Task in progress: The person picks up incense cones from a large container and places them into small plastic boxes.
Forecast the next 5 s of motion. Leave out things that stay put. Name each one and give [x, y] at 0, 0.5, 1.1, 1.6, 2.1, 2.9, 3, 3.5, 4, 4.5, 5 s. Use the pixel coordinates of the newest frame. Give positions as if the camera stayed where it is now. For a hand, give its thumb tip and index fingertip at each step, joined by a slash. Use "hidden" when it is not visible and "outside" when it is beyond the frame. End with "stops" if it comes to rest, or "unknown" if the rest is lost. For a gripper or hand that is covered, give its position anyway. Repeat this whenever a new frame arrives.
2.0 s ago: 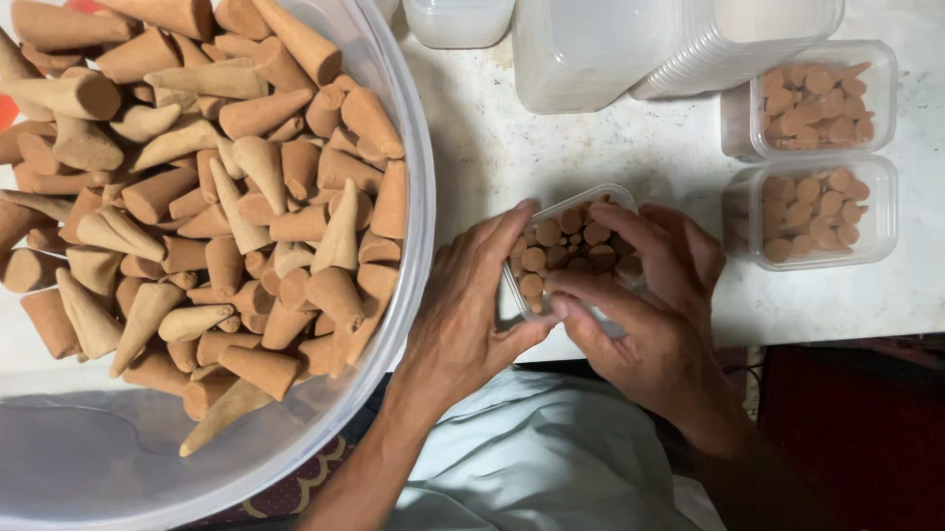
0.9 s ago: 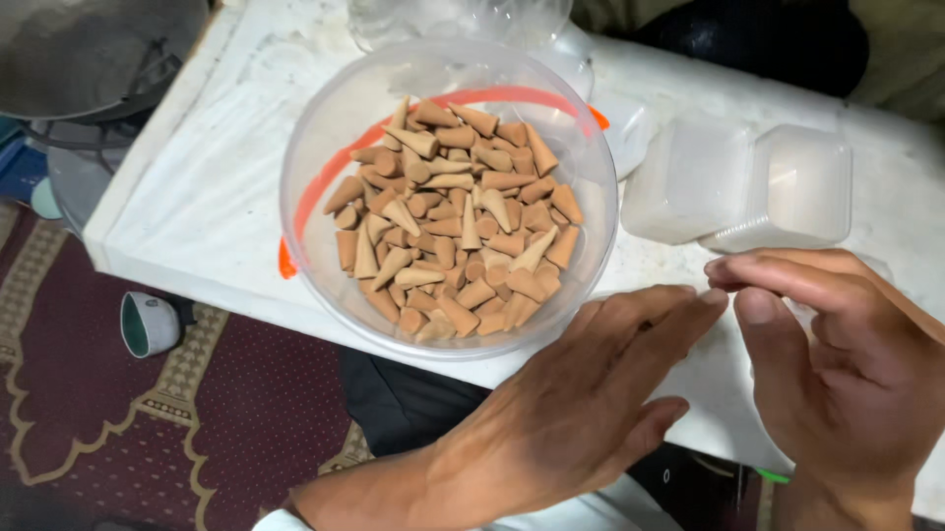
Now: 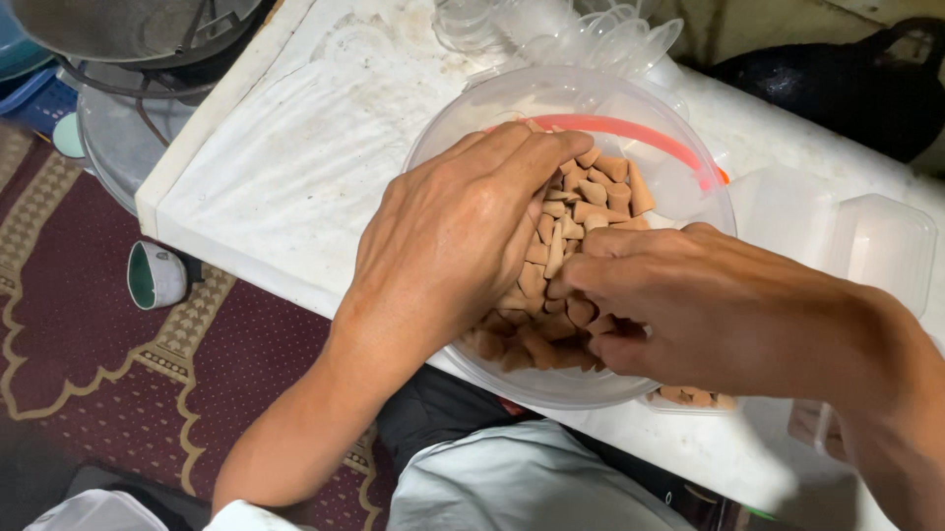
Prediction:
pale tan incense cone: [555, 252] hidden hidden hidden hidden [547, 264] [546, 275] [611, 241] [746, 276] [890, 377] [856, 391]
left hand: [520, 196]/[576, 140] [501, 199]/[567, 133] [486, 147]/[567, 97] [452, 197]/[561, 102] [435, 176]/[527, 74] [438, 142]/[526, 66] [443, 154]/[537, 74] [480, 177]/[576, 129] [608, 269]/[665, 226] [901, 412]/[920, 379] [850, 411]/[860, 396]
right hand: [622, 334]/[631, 335] [601, 254]/[558, 240] [628, 259]/[605, 244] [559, 332]/[559, 342] [555, 277]/[569, 275] [558, 273]/[544, 270] [578, 284]/[531, 277] [566, 257]/[566, 233] [727, 300]/[723, 253] [911, 402]/[885, 368] [865, 408]/[873, 369]

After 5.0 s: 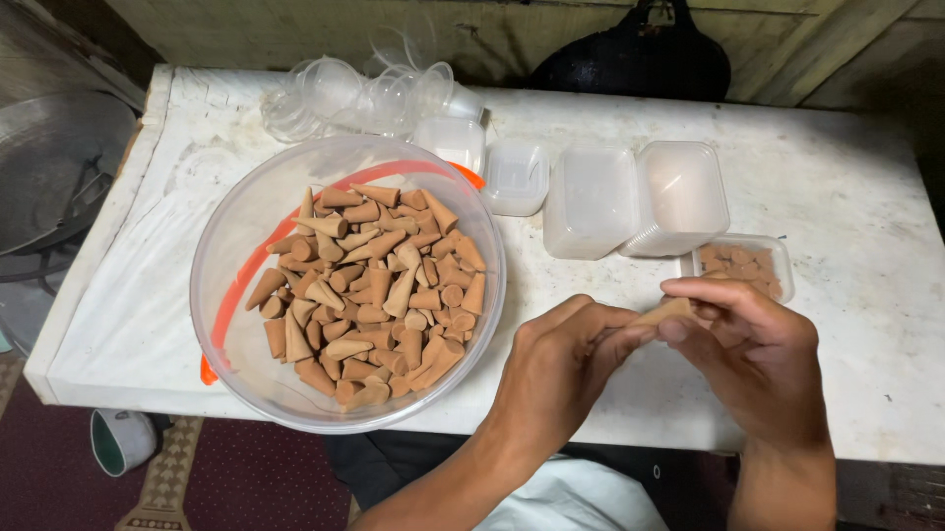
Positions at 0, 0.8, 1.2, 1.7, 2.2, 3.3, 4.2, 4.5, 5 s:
open clear plastic box of incense cones: hidden [582, 340] [575, 336] [584, 343] [583, 344] [599, 332] stops
pale tan incense cone: [663, 314] [597, 348] [558, 349] [545, 347] hidden [588, 341] stops
left hand: [640, 335]/[645, 319] [586, 385]/[562, 311] [576, 382]/[555, 311] [571, 397]/[566, 328] [515, 389]/[565, 383] [593, 361]/[587, 299] [609, 375]/[606, 290] [611, 371]/[614, 310] [595, 308]/[606, 280]
right hand: [668, 326]/[669, 290] [602, 369]/[611, 350] [568, 380]/[563, 370] [561, 363]/[559, 365] [624, 318]/[630, 294] [674, 338]/[639, 302] [658, 330]/[650, 291] [629, 331]/[642, 293] [631, 328]/[646, 292]

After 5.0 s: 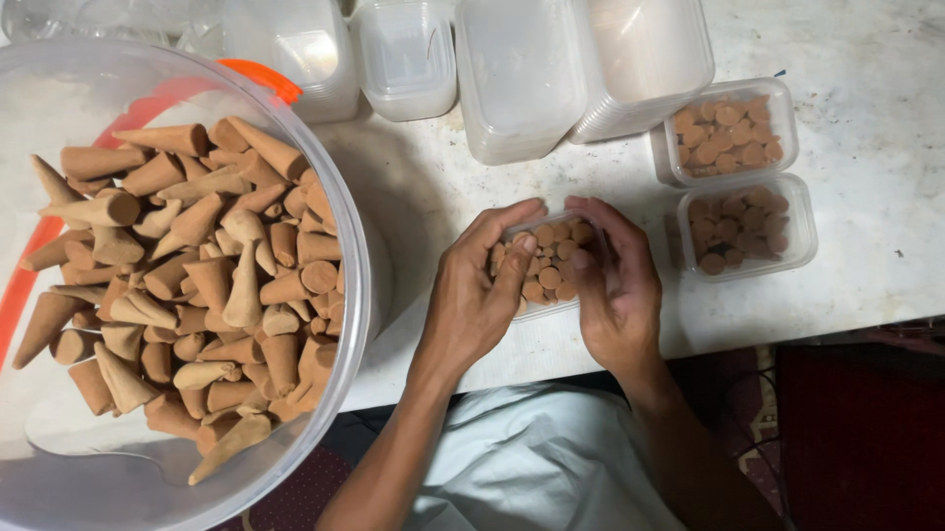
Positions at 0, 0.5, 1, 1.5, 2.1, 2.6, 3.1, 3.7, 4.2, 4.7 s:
open clear plastic box of incense cones: [543, 264] [544, 272] [546, 275] [551, 286] [550, 284] [540, 286] [549, 276] [546, 273] stops
left hand: [528, 239]/[538, 196] [497, 276]/[483, 203] [525, 286]/[501, 209] [539, 289]/[511, 218] [538, 276]/[530, 222] [560, 273]/[551, 238] [561, 327]/[543, 263] [566, 323]/[543, 260] [561, 320]/[538, 274] [549, 320]/[525, 245]
right hand: [580, 252]/[593, 200] [590, 254]/[603, 209] [586, 263]/[604, 215] [555, 273]/[600, 218] [559, 264]/[592, 219] [588, 257]/[599, 212] [609, 248]/[588, 207] [581, 269]/[586, 219] [569, 282]/[563, 257] [620, 290]/[609, 262]

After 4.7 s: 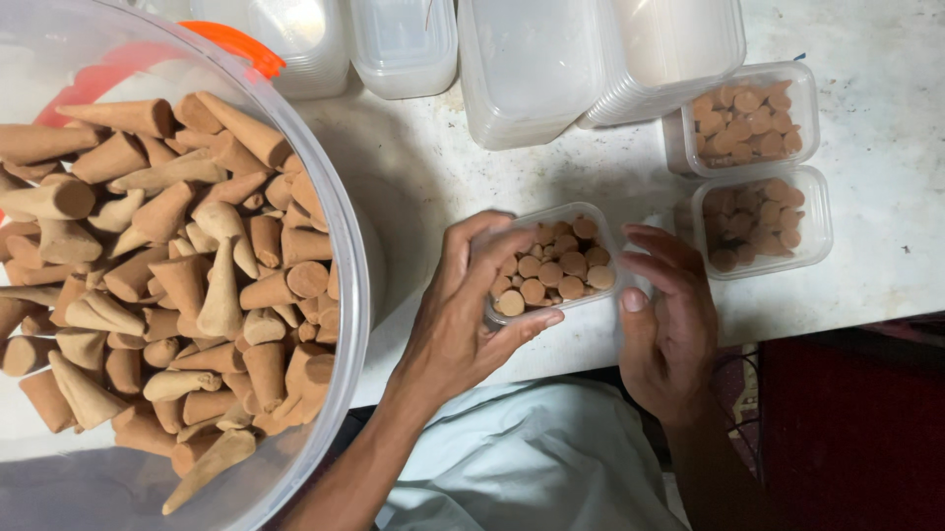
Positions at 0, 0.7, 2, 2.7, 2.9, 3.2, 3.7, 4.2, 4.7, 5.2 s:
open clear plastic box of incense cones: [549, 265] [583, 293] [565, 282] [561, 314] [561, 314] [553, 299] [549, 287] [545, 289] [534, 286] [534, 270]
left hand: [557, 318]/[534, 238] [585, 380]/[549, 258] [494, 273]/[490, 286] [549, 319]/[544, 246] [551, 321]/[546, 249] [544, 288]/[537, 242] [569, 325]/[471, 204] [553, 337]/[541, 279] [542, 338]/[531, 268] [552, 324]/[529, 258]
right hand: [636, 288]/[623, 258] [659, 255]/[608, 201] [630, 260]/[599, 217] [575, 310]/[576, 259] [580, 313]/[572, 263] [587, 281]/[573, 233] [608, 245]/[579, 229] [572, 287]/[560, 258] [635, 304]/[616, 245] [614, 282]/[606, 231]

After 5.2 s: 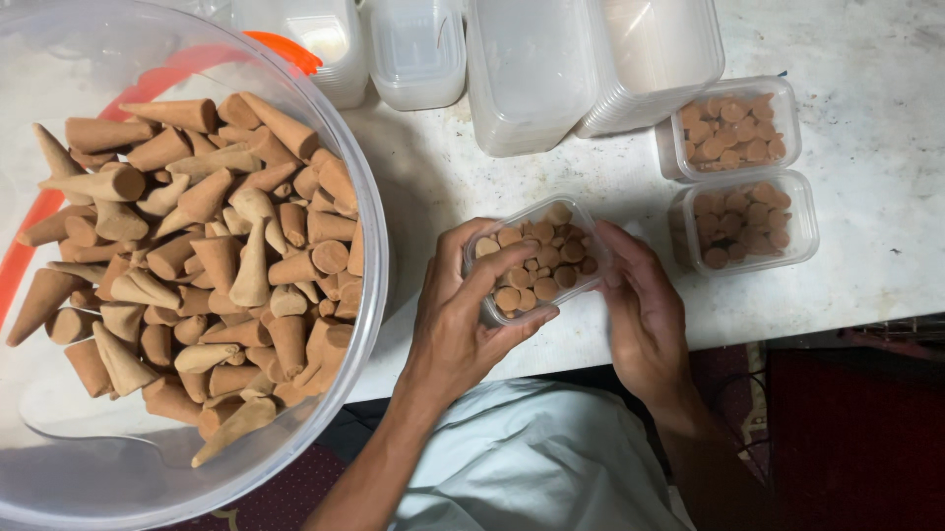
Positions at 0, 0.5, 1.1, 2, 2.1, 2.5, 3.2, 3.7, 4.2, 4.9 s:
open clear plastic box of incense cones: [536, 261] [551, 267] [571, 275] [578, 274] [580, 273] [582, 272] [569, 273] [561, 274] [554, 257] [556, 255]
left hand: [553, 312]/[531, 250] [531, 313]/[503, 247] [516, 309]/[506, 272] [596, 334]/[587, 247] [598, 335]/[586, 240] [597, 323]/[601, 275] [557, 319]/[543, 263] [557, 326]/[548, 256] [537, 306]/[545, 258] [589, 326]/[589, 259]
right hand: [611, 274]/[604, 228] [614, 271]/[623, 227] [590, 326]/[596, 241] [581, 324]/[597, 263] [576, 322]/[613, 251] [592, 321]/[628, 265] [560, 330]/[562, 285] [573, 320]/[573, 245] [569, 307]/[571, 247] [607, 309]/[617, 258]

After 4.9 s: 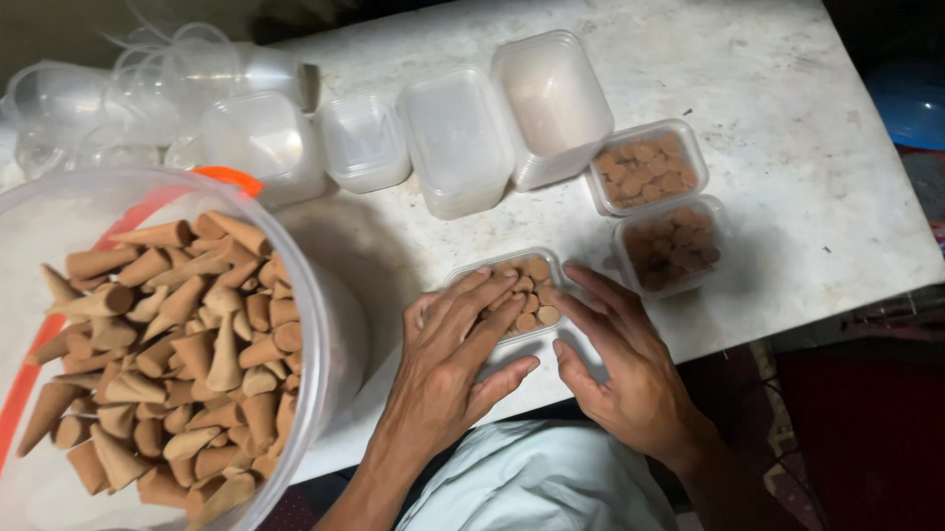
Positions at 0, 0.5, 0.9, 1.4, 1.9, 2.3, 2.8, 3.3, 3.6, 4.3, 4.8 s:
open clear plastic box of incense cones: [509, 296] [509, 296] [509, 296] [509, 296] [509, 296] [509, 296] [509, 296] [509, 296] [509, 296] [492, 304] [503, 303]
lidded clear plastic box of incense cones: [672, 246] [672, 246] [681, 248] [723, 208] [685, 152] [676, 153] stops
left hand: [537, 361]/[524, 302] [675, 332]/[617, 259] [667, 301]/[624, 242] [701, 275]/[650, 206] [664, 213]/[616, 158] [677, 221]/[606, 169] [681, 228]/[623, 169] [598, 274]/[561, 208] [450, 292]/[432, 255] [512, 323]/[501, 290] [520, 332]/[521, 309]
right hand: [557, 343]/[553, 297] [780, 259]/[769, 228] [754, 265]/[734, 239] [815, 236]/[807, 206] [775, 160]/[769, 119] [762, 156]/[741, 122] [767, 151]/[740, 120] [773, 220]/[771, 188] [592, 285]/[580, 255] [560, 279]/[552, 242] [530, 331]/[537, 316]

